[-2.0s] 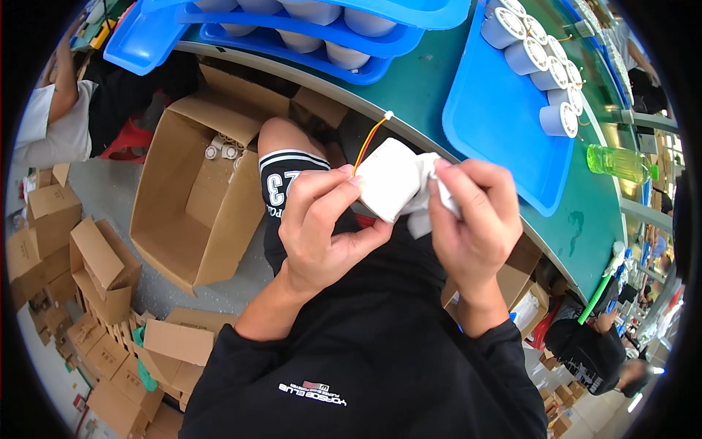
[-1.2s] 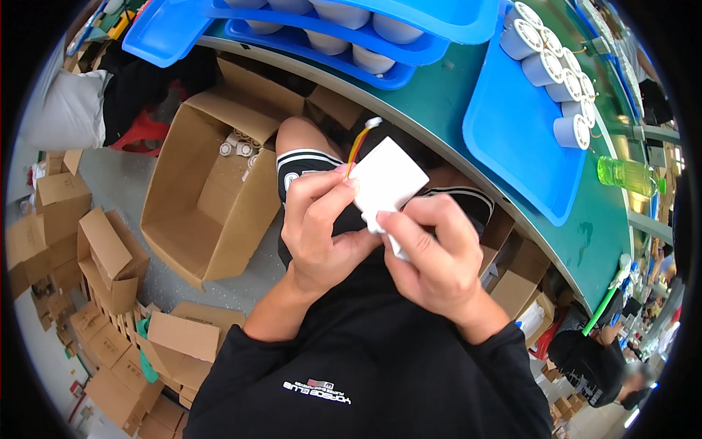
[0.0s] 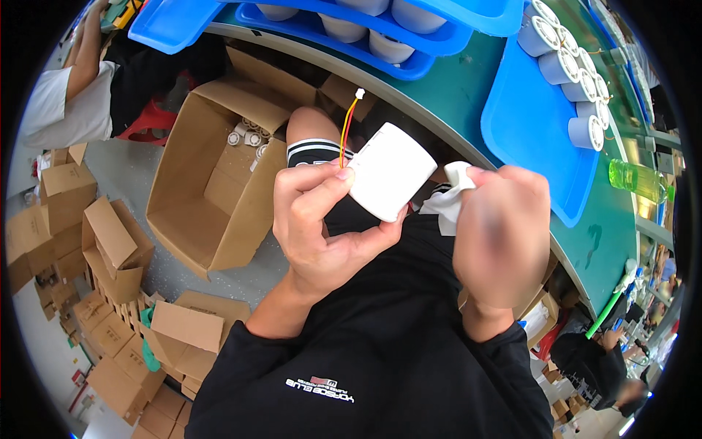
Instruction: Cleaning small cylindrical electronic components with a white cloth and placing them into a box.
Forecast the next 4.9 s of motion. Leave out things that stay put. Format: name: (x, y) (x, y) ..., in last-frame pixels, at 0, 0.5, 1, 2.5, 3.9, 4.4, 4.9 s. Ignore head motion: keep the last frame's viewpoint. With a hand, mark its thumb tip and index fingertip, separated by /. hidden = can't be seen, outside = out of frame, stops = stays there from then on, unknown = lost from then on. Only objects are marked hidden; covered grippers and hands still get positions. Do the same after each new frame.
white cylindrical component with wires: (389, 171) (370, 161) (382, 168) (407, 189) (397, 203) (404, 263) (404, 290)
white cloth: (449, 198) (403, 226) (404, 231) (431, 238) (454, 232) (431, 289) (425, 296)
left hand: (396, 206)/(348, 176) (385, 200)/(325, 172) (391, 209)/(336, 182) (421, 230)/(377, 204) (400, 240)/(352, 205) (391, 288)/(389, 236) (394, 314)/(405, 264)
right hand: (469, 193)/(472, 170) (401, 224)/(403, 198) (388, 233)/(399, 200) (413, 241)/(430, 224) (440, 225)/(458, 210) (406, 287)/(411, 272) (406, 313)/(412, 294)

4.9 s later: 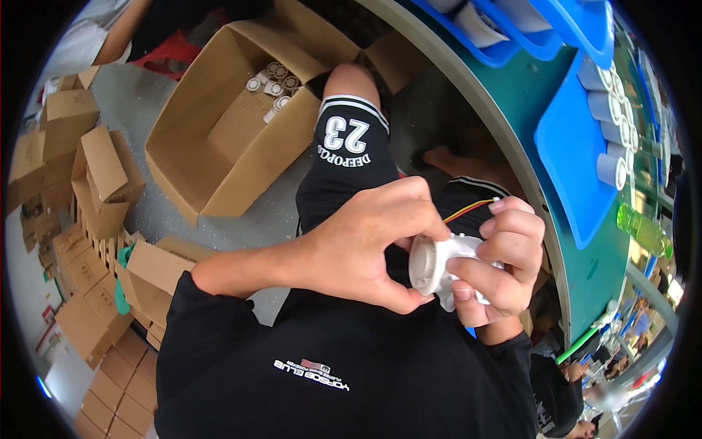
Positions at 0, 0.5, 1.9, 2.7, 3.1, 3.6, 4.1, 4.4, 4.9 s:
white cylindrical component with wires: (441, 264) (447, 229) (444, 214) (444, 206) (377, 118) (340, 82) (185, 4) (132, 10) (120, 33)
white cloth: (465, 274) (470, 246) (462, 224) (467, 216) (464, 205) (457, 195) (431, 151) (430, 149) (421, 150)
left hand: (421, 289)/(452, 237) (417, 256)/(439, 212) (411, 237)/(432, 196) (410, 227)/(429, 186) (380, 167)/(336, 115) (362, 145)/(291, 89) (227, 19)/(196, 22) (162, 7)/(143, 23) (141, 34)/(125, 49)
right hand: (440, 289)/(455, 270) (450, 254)/(457, 227) (432, 244)/(443, 176) (442, 225)/(447, 167) (473, 188)/(467, 144) (467, 175)/(455, 140) (450, 132)/(434, 127) (449, 138)/(437, 135) (437, 139)/(427, 139)

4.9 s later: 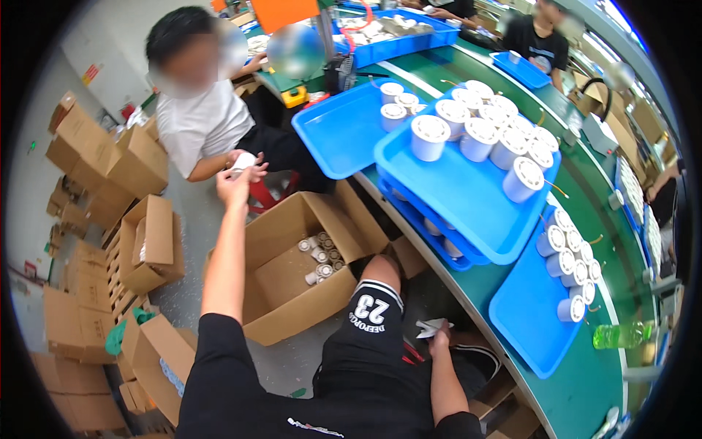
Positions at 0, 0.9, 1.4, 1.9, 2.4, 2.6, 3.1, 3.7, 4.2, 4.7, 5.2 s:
left hand: (251, 169)/(236, 171) (331, 287)/(319, 279) (323, 323)/(312, 317) (330, 325)/(321, 320) (352, 292)/(346, 285) (361, 288)/(356, 282) (387, 297)/(384, 290) (429, 326)/(425, 323) (426, 324)/(427, 334) (276, 155)/(250, 159) (260, 162)/(239, 170)

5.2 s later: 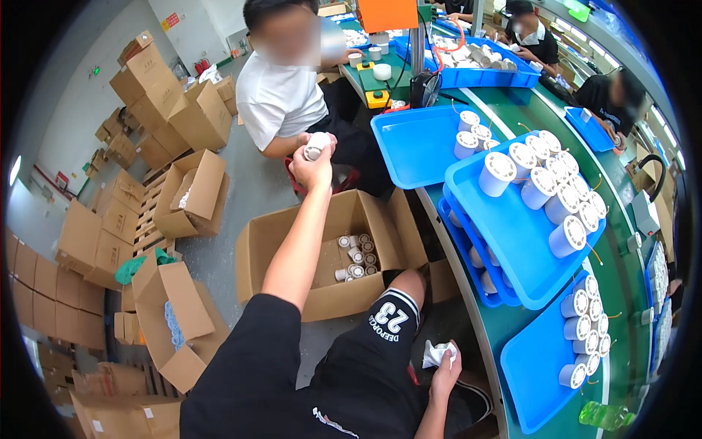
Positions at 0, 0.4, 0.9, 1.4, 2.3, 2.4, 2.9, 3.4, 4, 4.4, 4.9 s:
white cylindrical component with wires: (317, 146) (380, 256) (402, 318) (407, 369) (406, 380) (405, 379) (407, 382) (406, 374) (412, 353) stops
white cloth: (439, 353) (438, 338) (437, 336) (425, 376) (428, 395) (427, 394) (438, 395) (435, 389) (425, 379) (419, 373) (429, 361)
left hand: (327, 149)/(305, 151) (370, 275)/(370, 235) (381, 327)/(407, 288) (384, 380)/(425, 348) (381, 391)/(425, 361) (380, 390)/(423, 360) (377, 392)/(422, 358) (377, 383)/(417, 351) (388, 362)/(422, 334) (390, 357)/(421, 328) (396, 357)/(427, 335)
right hand: (450, 350)/(450, 341) (445, 345)/(459, 330) (419, 357)/(437, 345) (389, 374)/(409, 382) (401, 392)/(417, 397) (406, 398)/(421, 395) (431, 416)/(433, 398) (422, 404)/(430, 388) (423, 376)/(441, 364) (415, 378)/(425, 366) (417, 361)/(445, 346)

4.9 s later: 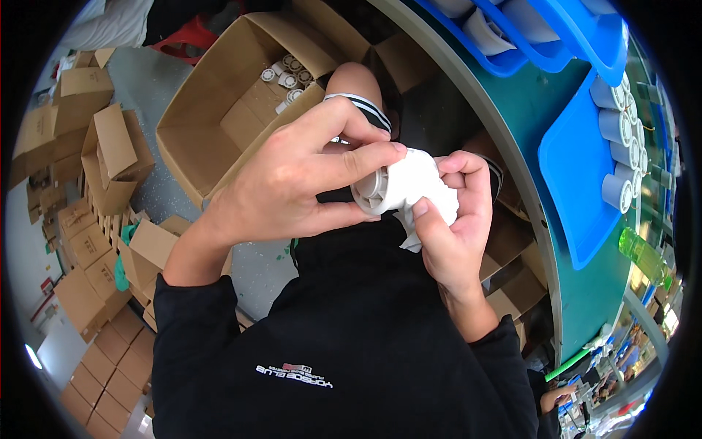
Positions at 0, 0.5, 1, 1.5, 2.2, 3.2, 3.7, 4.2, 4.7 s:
white cylindrical component with wires: (395, 182) (397, 181) (388, 187) (380, 187) (371, 162) (367, 62) (366, 45) (367, 49) (374, 47)
white cloth: (428, 195) (421, 186) (432, 218) (425, 222) (413, 191) (442, 169) (437, 171) stops
left hand: (369, 205)/(405, 151) (371, 206)/(404, 153) (354, 223)/(384, 148) (351, 223)/(380, 143) (345, 192)/(366, 126) (383, 31)/(374, 18) (371, 55)/(361, 42) (343, 53)/(338, 49) (371, 54)/(365, 47)
right hand: (406, 202)/(445, 159) (402, 203)/(441, 159) (417, 204)/(443, 164) (412, 204)/(439, 165) (402, 168)/(421, 154) (445, 148)/(454, 142) (439, 149)/(447, 140) (424, 153)/(427, 142) (433, 152)/(436, 145)

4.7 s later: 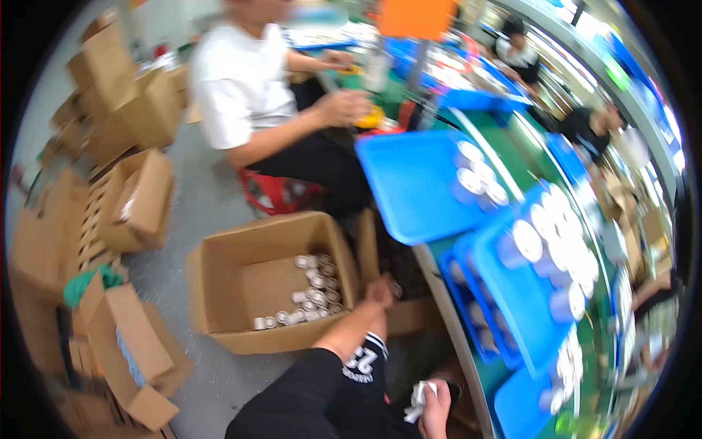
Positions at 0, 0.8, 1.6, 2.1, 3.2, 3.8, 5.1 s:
white cloth: (420, 401) (426, 400) (490, 434) outside outside outside outside
white cylindrical component with wires: (520, 244) (503, 235) (474, 423) outside outside (459, 414) (458, 429)
left hand: (391, 294)/(388, 286) (505, 247)/(507, 209) (461, 430)/(494, 400) outside outside (443, 430)/(460, 407) outside/(465, 418)
right hand: (422, 389)/(425, 384) (419, 407)/(424, 402) outside outside/(463, 437) outside/(457, 435) outside/(486, 431) outside/(491, 434)

